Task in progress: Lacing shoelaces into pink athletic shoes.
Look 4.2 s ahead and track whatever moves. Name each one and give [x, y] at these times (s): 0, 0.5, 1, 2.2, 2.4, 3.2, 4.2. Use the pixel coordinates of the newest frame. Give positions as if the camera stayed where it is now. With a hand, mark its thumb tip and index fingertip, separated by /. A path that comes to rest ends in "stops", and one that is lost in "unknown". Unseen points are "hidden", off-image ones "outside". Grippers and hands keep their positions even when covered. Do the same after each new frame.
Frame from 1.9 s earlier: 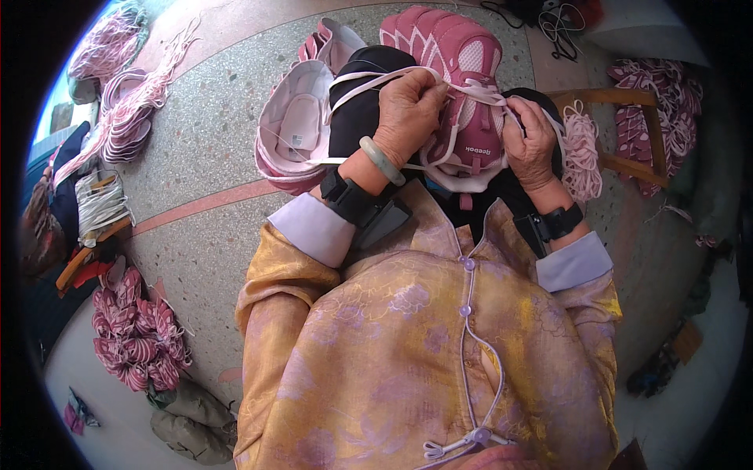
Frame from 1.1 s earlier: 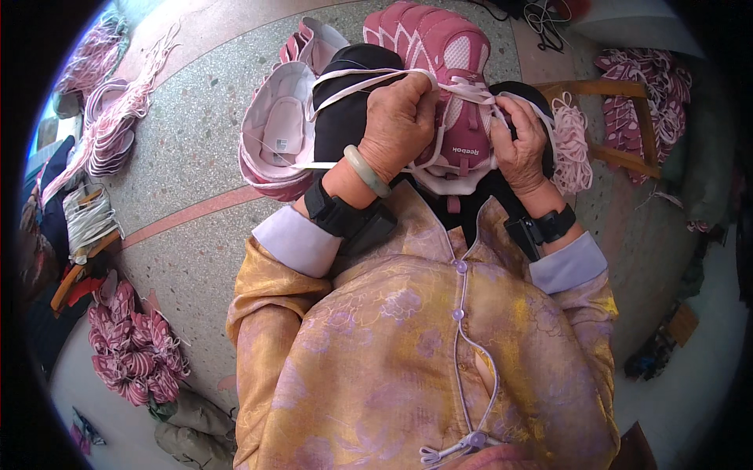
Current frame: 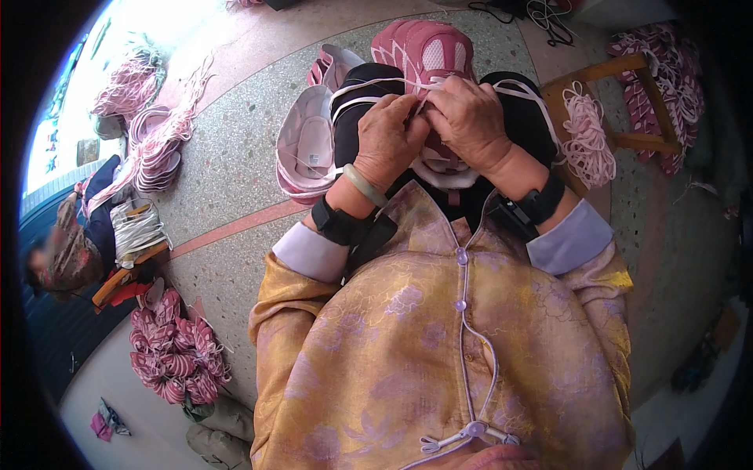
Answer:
light pink shoelace: [433, 85] [444, 92] [446, 92] [469, 96] [465, 89] [444, 96] [449, 99]
left hand: [425, 117]/[417, 96] [425, 111]/[422, 94] [424, 108]/[414, 91] [454, 105]/[455, 97] [453, 103]/[454, 94] [284, 131]/[284, 129] [367, 123]/[367, 127]
right hand: [433, 109]/[433, 102] [477, 123]/[477, 121] [592, 206]/[593, 201] [470, 136]/[486, 88] [461, 126]/[468, 90] [482, 147]/[506, 105] [498, 123]/[505, 119]

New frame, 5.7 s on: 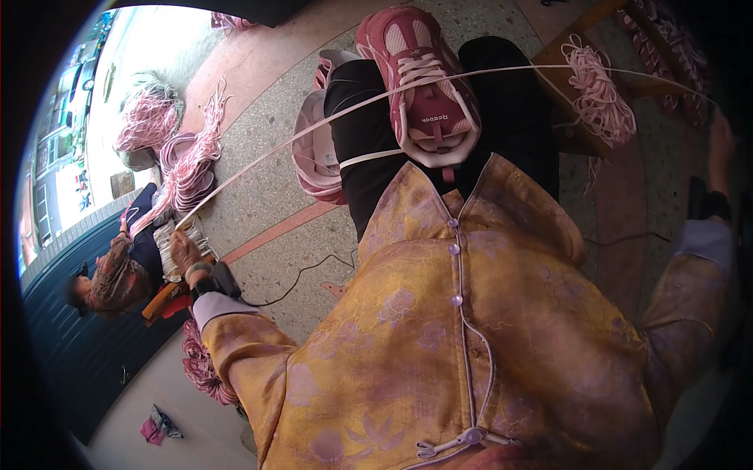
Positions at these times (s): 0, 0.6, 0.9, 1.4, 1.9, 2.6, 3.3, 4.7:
left hand: [181, 230]/[186, 238] [385, 92]/[390, 109] [375, 73]/[384, 87] [354, 95]/[365, 104] [375, 104]/[377, 110] [392, 83]/[386, 83] [403, 100]/[381, 97] [473, 109]/[473, 103]
right hand: [701, 102]/[698, 100] [458, 63]/[453, 76] [459, 53]/[454, 66] [458, 73]/[456, 76] [454, 75]/[457, 75] [453, 124]/[484, 106] [454, 107]/[476, 99] [502, 121]/[505, 123]

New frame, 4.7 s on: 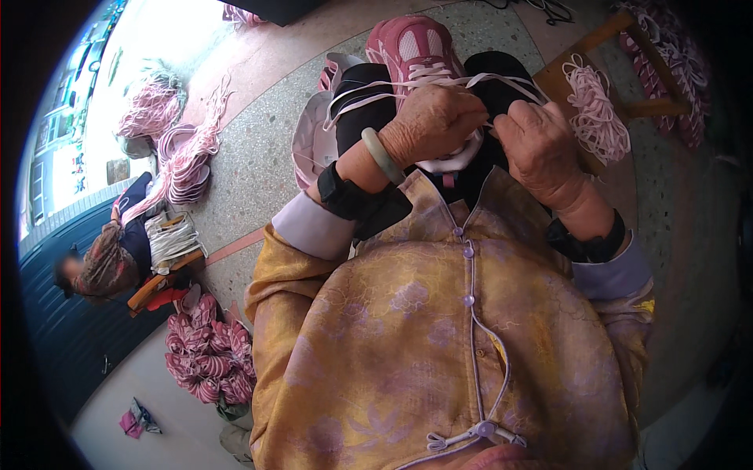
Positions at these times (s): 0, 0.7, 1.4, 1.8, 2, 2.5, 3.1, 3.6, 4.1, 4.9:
light pink shoelace: [435, 78] [431, 82] [431, 78] [425, 75] [416, 81] [438, 85] [430, 85] [431, 86] [434, 83] [425, 87]
left hand: [480, 120]/[480, 113] [414, 111]/[420, 104] [428, 113]/[429, 100] [430, 109]/[435, 95] [405, 104]/[401, 93] [389, 83]/[390, 61] [336, 77]/[345, 79] [398, 90]/[397, 85] [417, 97]/[413, 88] [379, 116]/[377, 113]
right hand: [507, 133]/[510, 135] [459, 116]/[473, 105] [458, 115]/[471, 105] [449, 102]/[447, 94] [486, 101]/[486, 97] [578, 138]/[577, 132] [527, 110]/[527, 114] [576, 138]/[576, 133] [465, 123]/[482, 97] [487, 103]/[491, 102]

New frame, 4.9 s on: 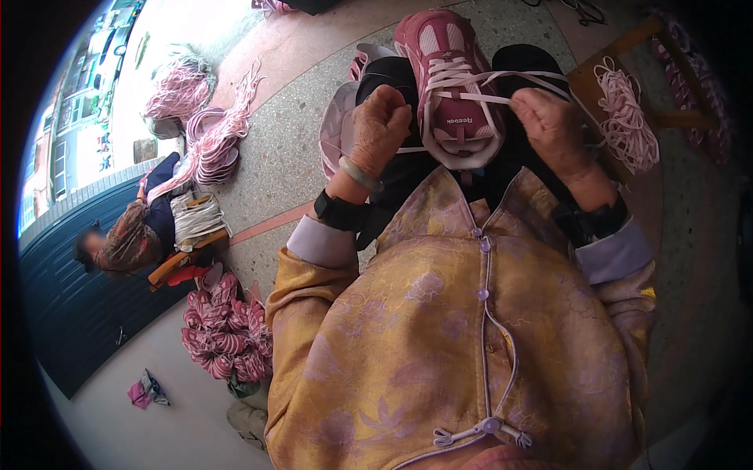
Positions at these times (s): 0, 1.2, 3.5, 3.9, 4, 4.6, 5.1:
pink Reebok shoe upper: [453, 87] [460, 89] [461, 104] [460, 92] [460, 92] [469, 90] [467, 90]
light pink shoelace: [454, 82] [481, 73] [465, 93] [461, 88] [462, 86] [471, 84] [466, 80]
left hand: [407, 108]/[405, 106] [471, 88]/[473, 79] [382, 100]/[388, 104] [440, 104]/[438, 99] [442, 106]/[440, 100] [453, 117]/[452, 100] [452, 112]/[456, 99]
right hand: [516, 102]/[520, 102] [484, 95]/[477, 71] unknown

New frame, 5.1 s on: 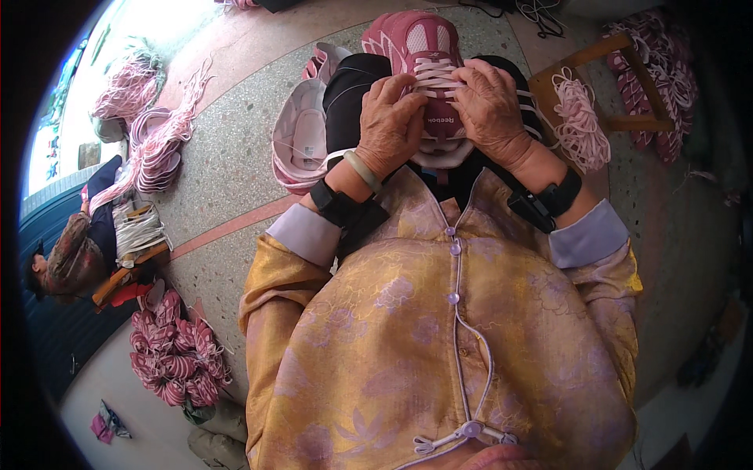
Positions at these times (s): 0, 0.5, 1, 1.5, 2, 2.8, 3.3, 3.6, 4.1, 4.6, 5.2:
left hand: [419, 111]/[426, 98] [420, 105]/[428, 93] [430, 107]/[430, 94] [371, 74]/[371, 73] [258, 131]/[250, 122] [308, 122]/[315, 118] [212, 146]/[213, 143] [148, 135]/[149, 136] [358, 133]/[356, 151] [390, 72]/[391, 89] [362, 89]/[367, 102]
right hand: [460, 104]/[458, 89] [449, 100]/[447, 86] [446, 103]/[449, 92] [472, 99]/[476, 92] [470, 94]/[479, 81] [534, 116]/[530, 105] [646, 119]/[648, 110] [687, 131]/[686, 130] [480, 116]/[475, 132] [468, 77]/[460, 83] [470, 95]/[467, 94]

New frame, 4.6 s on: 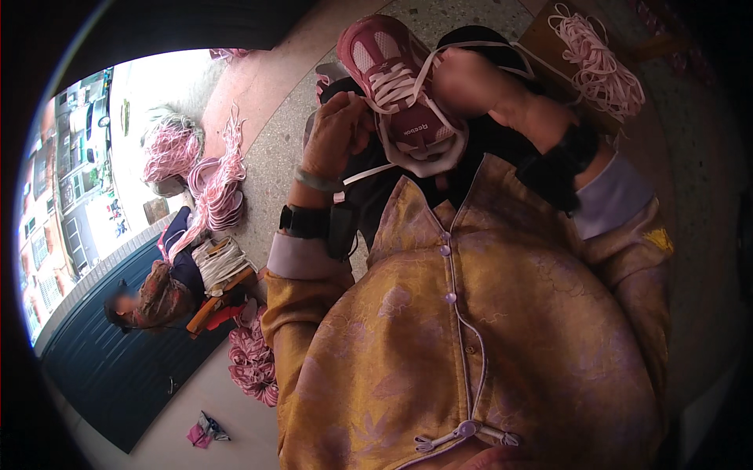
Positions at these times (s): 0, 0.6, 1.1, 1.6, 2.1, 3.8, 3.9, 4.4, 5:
pink Reebok shoe upper: [402, 96] [402, 96] [401, 97] [403, 97] [411, 95] [408, 95] [411, 98] [421, 89] [407, 103]
light pink shoelace: [397, 89] [397, 90] [397, 90] [398, 91] [406, 84] [397, 75] [403, 84] [418, 80] [411, 90]
left hand: [358, 96]/[368, 110] [340, 123]/[352, 131] [355, 121]/[361, 119] [366, 121]/[372, 122] [381, 109]/[387, 114] [370, 92]/[379, 93] [360, 95]/[370, 96] [366, 106]/[376, 109] [414, 111]/[409, 102]
right hand: [434, 68]/[431, 76] [441, 88]/[439, 87] [436, 84]/[437, 85] [425, 94]/[431, 86] [425, 132]/[422, 123] [403, 109]/[405, 107] [431, 116]/[435, 117] [628, 142]/[630, 140] [448, 123]/[458, 106]

